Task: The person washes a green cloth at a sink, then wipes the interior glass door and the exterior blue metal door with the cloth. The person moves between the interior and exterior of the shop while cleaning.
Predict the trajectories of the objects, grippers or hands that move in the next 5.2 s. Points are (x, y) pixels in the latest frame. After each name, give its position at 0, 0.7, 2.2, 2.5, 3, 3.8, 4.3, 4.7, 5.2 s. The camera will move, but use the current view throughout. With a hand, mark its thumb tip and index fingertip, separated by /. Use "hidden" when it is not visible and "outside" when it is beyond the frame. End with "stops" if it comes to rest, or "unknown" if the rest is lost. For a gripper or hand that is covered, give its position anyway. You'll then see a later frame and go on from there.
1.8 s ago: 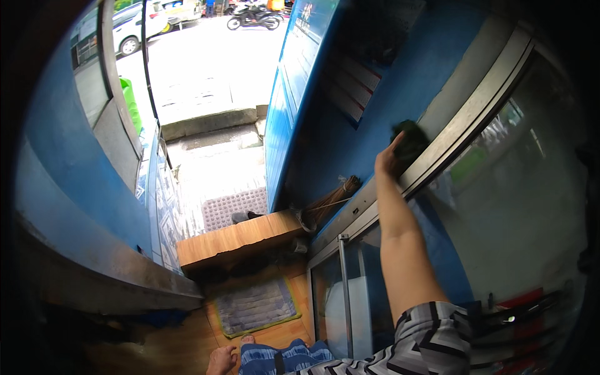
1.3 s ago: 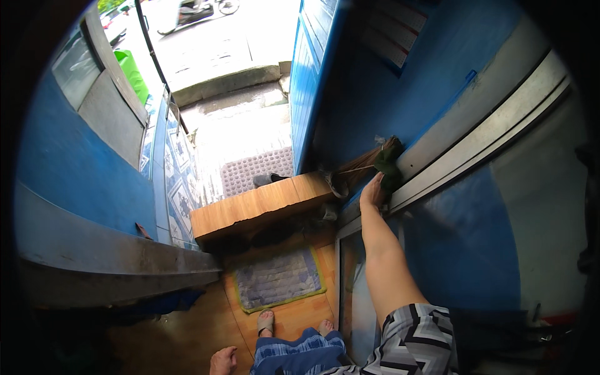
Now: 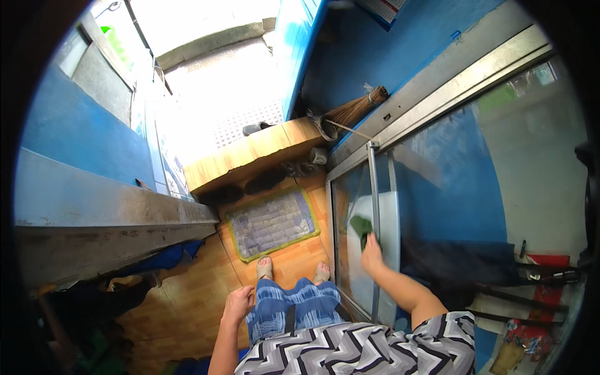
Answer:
dark green cloth: (362, 229) (366, 288) (334, 199) (343, 290) (346, 172) (357, 295) (341, 235) (348, 235) (358, 255)
left hand: (251, 296)/(253, 289) (253, 295)/(253, 287) (278, 296)/(267, 287) (279, 297)/(269, 289) (279, 295)/(271, 290) (254, 295)/(249, 291) (269, 296)/(265, 293) (270, 299)/(266, 295) (268, 293)/(263, 288)
right hand: (365, 257)/(368, 250) (357, 307)/(361, 299) (334, 214)/(334, 206) (340, 300)/(341, 296) (349, 189)/(351, 183) (354, 298)/(357, 294) (340, 254)/(343, 247) (342, 242)/(345, 237) (356, 267)/(356, 255)

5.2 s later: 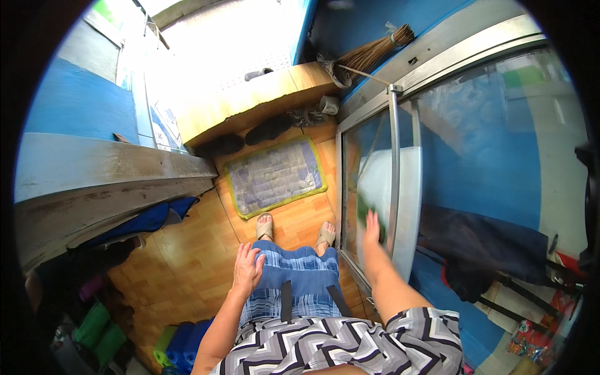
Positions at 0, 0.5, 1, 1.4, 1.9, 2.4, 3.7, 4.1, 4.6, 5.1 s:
dark green cloth: (368, 217) (378, 272) (388, 133) (387, 166) (368, 288) (364, 282) hidden hidden (343, 181) (343, 96)
left hand: (262, 258)/(258, 251) (248, 262)/(243, 257) (241, 261)/(234, 254) (246, 262)/(241, 249) (253, 243)/(253, 227) (226, 254)/(225, 239) (245, 177)/(241, 163) (198, 159)/(196, 146) (154, 132)/(152, 125) (215, 100)/(226, 93)
right hand: (365, 231)/(366, 217) (371, 293)/(369, 288) (385, 149)/(383, 146) (386, 193)/(390, 180) (371, 301)/(370, 297) (380, 290)/(371, 286) (362, 226)/(363, 226) (359, 225)/(357, 225) (352, 179)/(349, 174) (367, 71)/(350, 80)

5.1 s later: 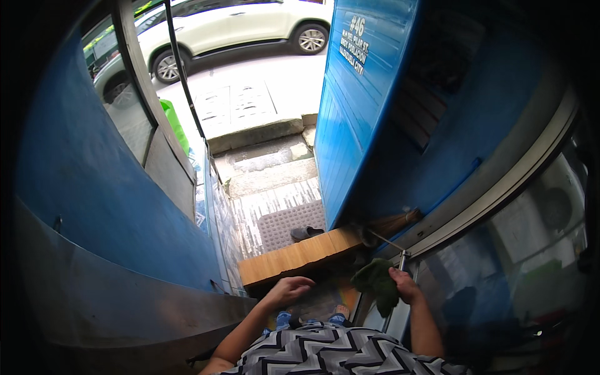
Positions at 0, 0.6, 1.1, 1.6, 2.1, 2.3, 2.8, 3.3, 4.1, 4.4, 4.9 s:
dark green cloth: (377, 283) (357, 260) (370, 289) (348, 252) (324, 259) (315, 262) (255, 253) (241, 235) (345, 126) (350, 109) (351, 63)
left hand: (308, 289)/(313, 284) (351, 278)/(345, 249) (380, 284)/(377, 276) (344, 244)/(345, 235) (339, 263)/(342, 254) (337, 265)/(338, 257) (276, 245)/(276, 239) (248, 222)/(251, 217) (348, 117)/(353, 119) (351, 100)/(358, 101) (356, 59)/(360, 57)
right hand: (390, 268)/(380, 271) (364, 285)/(385, 251) (362, 296)/(362, 279) (348, 307)/(343, 286) (352, 296)/(348, 286) (350, 301)/(346, 292) (355, 297)/(351, 289) (383, 278)/(381, 275) (397, 271)/(394, 268) (395, 272)/(390, 270) (380, 259)/(375, 260)

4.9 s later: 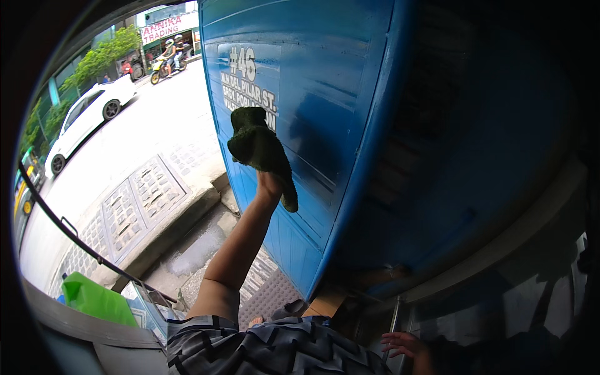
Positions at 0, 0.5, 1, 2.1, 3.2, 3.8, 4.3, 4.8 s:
dark green cloth: (260, 148) (292, 51) outside (388, 7) (398, 7) (333, 16) (336, 74) (378, 39)
left hand: (267, 141)/(269, 128) (328, 67)/(330, 48) outside outside (415, 12)/outside (343, 4)/outside (345, 74)/(339, 60) (386, 46)/(388, 30)
right hand: (393, 341)/(385, 337) (389, 294)/(393, 288) (361, 154)/(384, 133) (384, 129)/(383, 136) (398, 110)/(394, 111) (395, 107)/(390, 109) (398, 113)/(392, 107) (413, 120)/(416, 124)

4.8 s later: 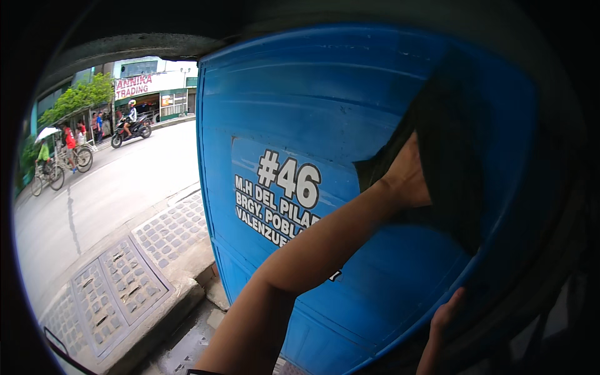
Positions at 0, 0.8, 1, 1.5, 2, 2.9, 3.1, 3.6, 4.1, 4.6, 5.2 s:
dark green cloth: (441, 155) (236, 71) (226, 73) (208, 75) (269, 74) (211, 184) (248, 97) (307, 191) (219, 131) (373, 179) (337, 124)
left hand: (457, 175)/(463, 135) (242, 61)/(234, 46) (225, 74)/(217, 61) (198, 119)/(188, 111) (266, 71)/(263, 48) (221, 178)/(216, 170) (259, 104)/(256, 90) (303, 201)/(298, 190) (232, 119)/(227, 115) (372, 192)/(366, 159) (366, 132)/(354, 98)
right hand: (461, 289)/(457, 278) (475, 308)/(478, 306) (477, 311)/(481, 309) (476, 326)/(486, 322) (478, 316)/(488, 312) (478, 310)/(490, 303) (475, 308)/(487, 300) (473, 311)/(483, 304) (479, 300)/(481, 297) (474, 294)/(480, 293) (468, 287)/(471, 282)

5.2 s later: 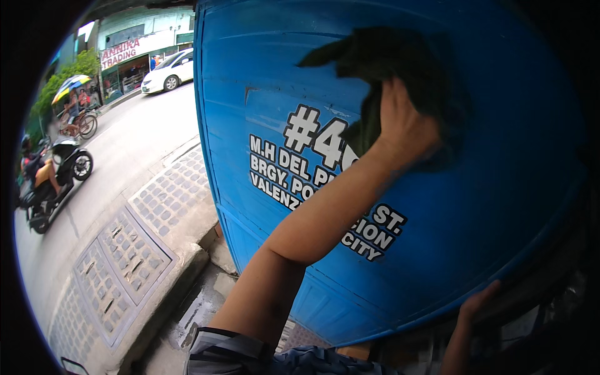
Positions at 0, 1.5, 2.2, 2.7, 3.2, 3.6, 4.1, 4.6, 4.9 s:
dark green cloth: (398, 89) (351, 73) (271, 41) (431, 252) (230, 158) (262, 230) (387, 311) (234, 181) (242, 183)
left hand: (433, 106)/(425, 62) (383, 97)/(382, 66) (289, 35)/(273, 20) (434, 269)/(449, 246) (233, 136)/(220, 128) (273, 210)/(261, 203) (412, 313)/(413, 298) (245, 152)/(235, 146) (260, 173)/(250, 168)
right hand: (496, 285)/(496, 276) (493, 279)/(484, 266) (492, 280)/(484, 270) (500, 272)/(496, 266) (506, 283)/(507, 276) (511, 279)/(514, 275) (509, 273)/(507, 268) (506, 281)/(505, 273) (505, 281)/(505, 273)

